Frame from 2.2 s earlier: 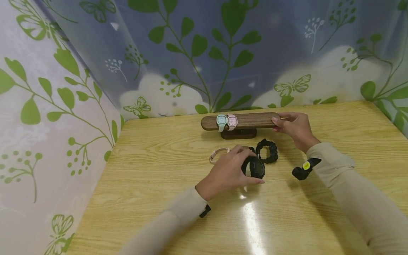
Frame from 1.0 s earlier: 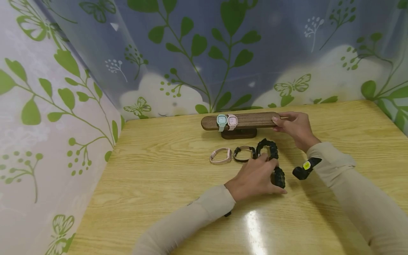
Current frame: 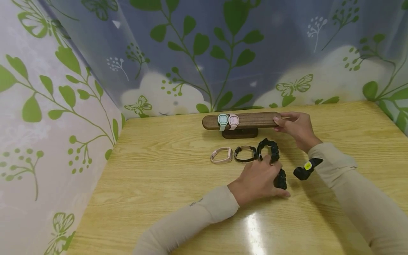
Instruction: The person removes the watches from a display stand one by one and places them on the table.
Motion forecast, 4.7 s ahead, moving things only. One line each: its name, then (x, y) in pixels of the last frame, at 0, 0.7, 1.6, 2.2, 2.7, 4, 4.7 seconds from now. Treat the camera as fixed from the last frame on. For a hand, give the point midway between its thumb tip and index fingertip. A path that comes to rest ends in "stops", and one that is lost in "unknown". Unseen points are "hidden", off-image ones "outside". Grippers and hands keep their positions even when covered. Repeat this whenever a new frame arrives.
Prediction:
mint green watch: (223, 121) (223, 121) (223, 121) (223, 120) (223, 120) (216, 120) (214, 119)
left hand: (280, 179) (258, 147) (215, 121) (222, 122) (225, 121) (219, 122) (216, 121)

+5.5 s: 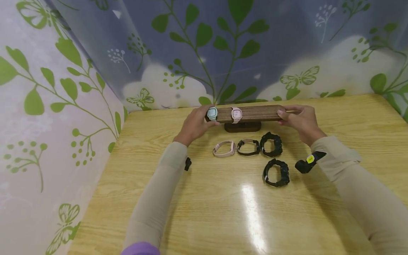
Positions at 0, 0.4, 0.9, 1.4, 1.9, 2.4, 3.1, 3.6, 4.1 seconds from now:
mint green watch: (212, 114) (208, 114) (201, 114) (197, 117) (208, 132) (229, 150) (248, 163) (252, 164) (254, 167)
left hand: (217, 116) (213, 115) (207, 116) (203, 118) (212, 136) (232, 154) (245, 165) (248, 166) (248, 168)

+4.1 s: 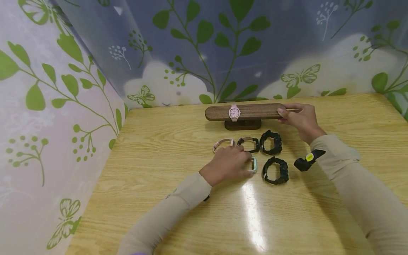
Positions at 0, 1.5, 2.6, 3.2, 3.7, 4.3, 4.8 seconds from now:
mint green watch: (253, 165) (245, 166) stops
pink square-faced watch: (234, 113) (234, 113) (235, 113) (225, 113) (215, 114) (203, 114) (197, 120)
left hand: (248, 166) (233, 117) (236, 113) (227, 114) (216, 113) (206, 115) (200, 120)

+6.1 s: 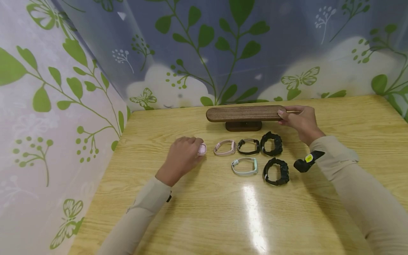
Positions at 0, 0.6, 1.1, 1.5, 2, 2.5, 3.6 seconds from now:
pink square-faced watch: (201, 149) (213, 159) (222, 163) (224, 164) stops
left hand: (202, 147) (214, 157) (221, 162) (225, 164) stops

